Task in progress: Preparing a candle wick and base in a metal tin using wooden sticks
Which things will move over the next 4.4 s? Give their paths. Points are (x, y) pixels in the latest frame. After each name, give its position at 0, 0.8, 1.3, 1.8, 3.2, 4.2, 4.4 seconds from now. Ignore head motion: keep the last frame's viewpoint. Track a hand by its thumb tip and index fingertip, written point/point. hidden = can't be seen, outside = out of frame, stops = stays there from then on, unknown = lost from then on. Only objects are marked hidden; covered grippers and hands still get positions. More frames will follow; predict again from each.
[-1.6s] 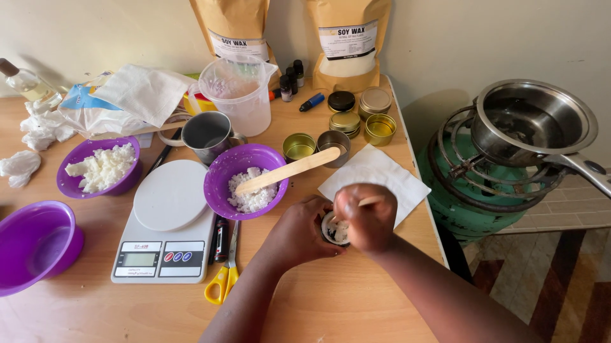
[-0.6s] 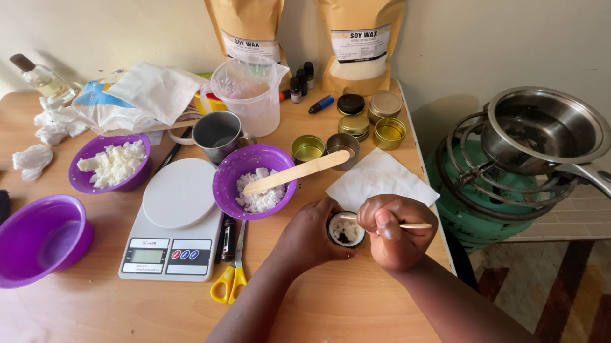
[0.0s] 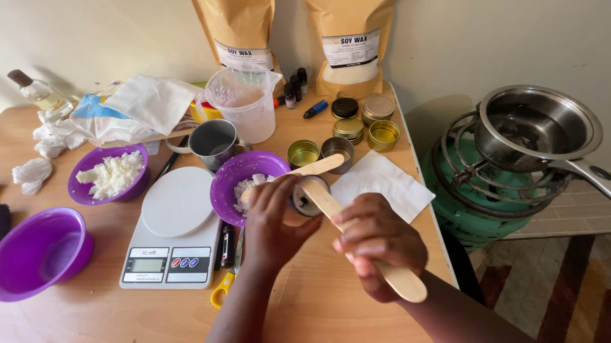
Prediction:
small black tin with wax: (307, 196) (240, 172) (242, 173) (251, 178) (228, 169) (244, 173) (236, 173)
flat wooden stick: (361, 237) (315, 192) (305, 191) (304, 200) (300, 197) (308, 174) (310, 174)
left hand: (320, 212)/(300, 177) (233, 183)/(255, 166) (237, 183)/(259, 168) (240, 189)/(257, 162) (243, 182)/(211, 155) (254, 183)/(229, 162) (247, 182)/(221, 163)
right hand: (360, 260)/(357, 260) (335, 194)/(326, 188) (315, 197)/(309, 184) (306, 206)/(297, 203) (310, 206)/(305, 208) (341, 159)/(323, 163) (342, 158)/(325, 161)

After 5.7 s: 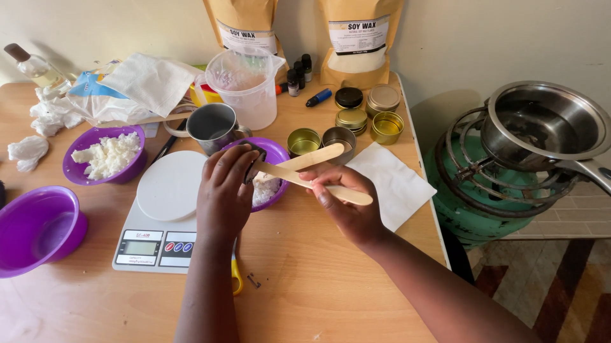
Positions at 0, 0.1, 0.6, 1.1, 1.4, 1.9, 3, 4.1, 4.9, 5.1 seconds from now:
small black tin with wax: (254, 163) (254, 163) (257, 159) (261, 158) (260, 158) (244, 161) (242, 163) (246, 166) (299, 224) (329, 251)
flat wooden stick: (313, 183) (312, 187) (316, 186) (323, 173) (323, 168) (331, 164) (322, 164) (324, 160) (323, 166) (323, 165)
left hand: (248, 169)/(256, 153) (247, 170)/(256, 152) (248, 171)/(266, 155) (245, 173)/(269, 157) (245, 172)/(266, 156) (232, 174)/(244, 147) (244, 178)/(239, 143) (242, 174)/(250, 149) (301, 255)/(292, 195) (328, 275)/(338, 225)
right hand: (315, 189)/(315, 186) (315, 192)/(316, 189) (319, 191)/(320, 192) (334, 168)/(341, 153) (338, 158)/(339, 153) (350, 153)/(348, 149) (346, 154)/(327, 151) (352, 157)/(333, 147) (340, 164)/(329, 156) (342, 163)/(331, 155)

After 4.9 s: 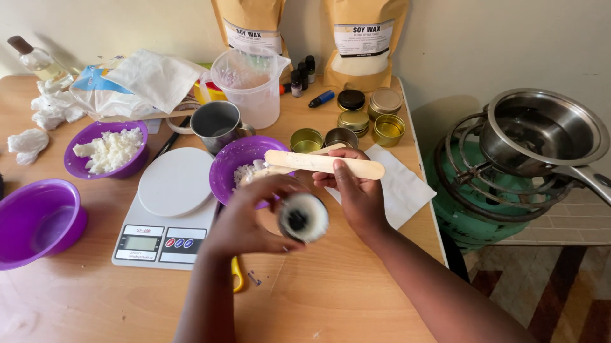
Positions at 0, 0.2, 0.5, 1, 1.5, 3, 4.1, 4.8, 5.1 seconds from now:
small black tin with wax: (303, 217) (330, 245) (318, 241) stops
flat wooden stick: (325, 164) (325, 163) (321, 166) (257, 174) (219, 172) (217, 175) (199, 172) (198, 174) (206, 162)
flat wooden stick: (286, 169) (286, 169) (286, 169) (286, 169) (298, 161) (295, 169) (294, 172) (300, 176) (309, 166)
left hand: (302, 251)/(294, 191) (328, 271)/(338, 223) (326, 245)/(316, 200) (268, 174)/(263, 160) (226, 165)/(232, 168) (224, 165)/(231, 168) (205, 167)/(219, 165) (206, 169)/(218, 165) (213, 158)/(214, 147)
right hand: (341, 162)/(331, 155) (344, 161)/(332, 154) (337, 165)/(326, 156) (304, 197)/(315, 158) (320, 162)/(317, 162) (319, 172)/(308, 162) (325, 177)/(311, 165) (321, 174)/(310, 164) (338, 169)/(324, 160)

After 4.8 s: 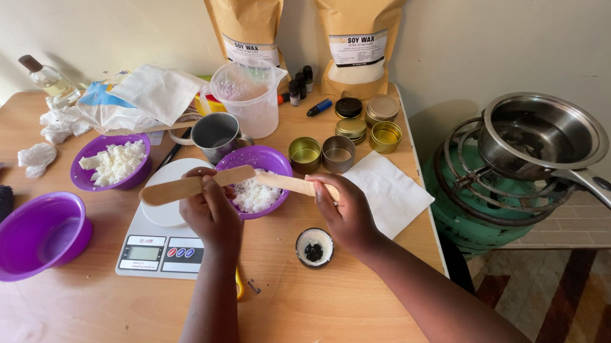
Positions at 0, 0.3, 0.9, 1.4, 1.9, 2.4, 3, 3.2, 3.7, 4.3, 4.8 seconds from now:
flat wooden stick: (198, 185) (206, 173) (197, 186) (194, 191) (195, 191) (193, 192) (203, 197) (206, 203) (205, 199) (202, 201) (275, 215)
flat wooden stick: (297, 185) (306, 175) (298, 179) (297, 178) (287, 188) (292, 197) (285, 183) (296, 172) (294, 184) (291, 167) (291, 167)
left hand: (205, 180)/(218, 176) (212, 169)/(214, 158) (204, 177)/(216, 182) (202, 189)/(208, 191) (203, 189)/(212, 189) (201, 189)/(207, 188) (215, 195)/(220, 198) (218, 201)/(221, 205) (212, 196)/(218, 198) (204, 198)/(202, 193) (300, 221)/(279, 189)
right hand: (317, 183)/(307, 173) (333, 177)/(320, 168) (327, 184)/(314, 172) (321, 185)/(309, 174) (310, 198)/(296, 184) (305, 201)/(293, 189) (317, 193)/(304, 179) (331, 176)/(317, 167) (325, 181)/(312, 174) (336, 171)/(348, 154) (298, 222)/(303, 194)

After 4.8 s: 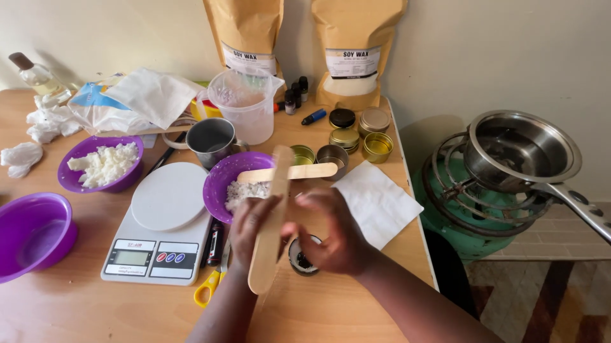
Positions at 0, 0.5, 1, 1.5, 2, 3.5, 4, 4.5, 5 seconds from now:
small black tin with wax: (304, 257) (304, 257) (328, 238) stops
flat wooden stick: (271, 219) (377, 177) (365, 187) (369, 213) (369, 218) (370, 218) (372, 222) (360, 235) (361, 229)
left hand: (295, 226)/(276, 194) (322, 259)/(310, 187) (336, 267)/(332, 221) (336, 266)/(334, 220) (336, 266)/(333, 225) (335, 265)/(335, 222) (335, 263)/(332, 221) (335, 265)/(332, 228) (336, 264)/(333, 221)
right hand: (293, 227)/(299, 199) (356, 180)/(361, 175) (360, 178)/(355, 178) (383, 185)/(375, 223) (378, 195)/(375, 229) (369, 195)/(373, 230) (372, 200)/(373, 235) (353, 227)/(359, 247) (351, 217)/(362, 242)

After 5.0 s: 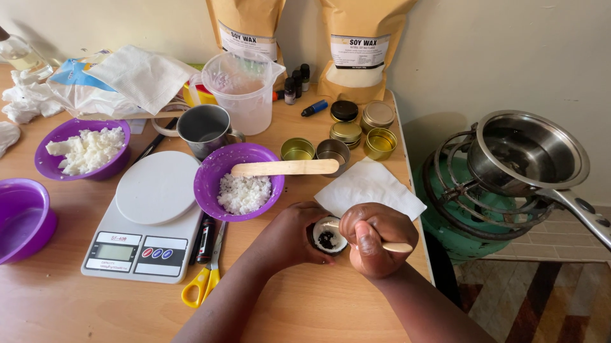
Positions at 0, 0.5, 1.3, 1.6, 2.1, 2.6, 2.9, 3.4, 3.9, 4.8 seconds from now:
flat wooden stick: (368, 235) (370, 225) (360, 219) (364, 226) (375, 227) (378, 228) (375, 226) (373, 228) (364, 230) (361, 235)
right hand: (357, 222)/(367, 249) (363, 207)/(370, 237) (345, 201)/(355, 230) (351, 211)/(363, 241) (367, 209)/(377, 241) (374, 213)/(385, 243) (369, 211)/(383, 240) (364, 215)/(375, 242) (349, 214)/(361, 242) (338, 228)/(360, 246)

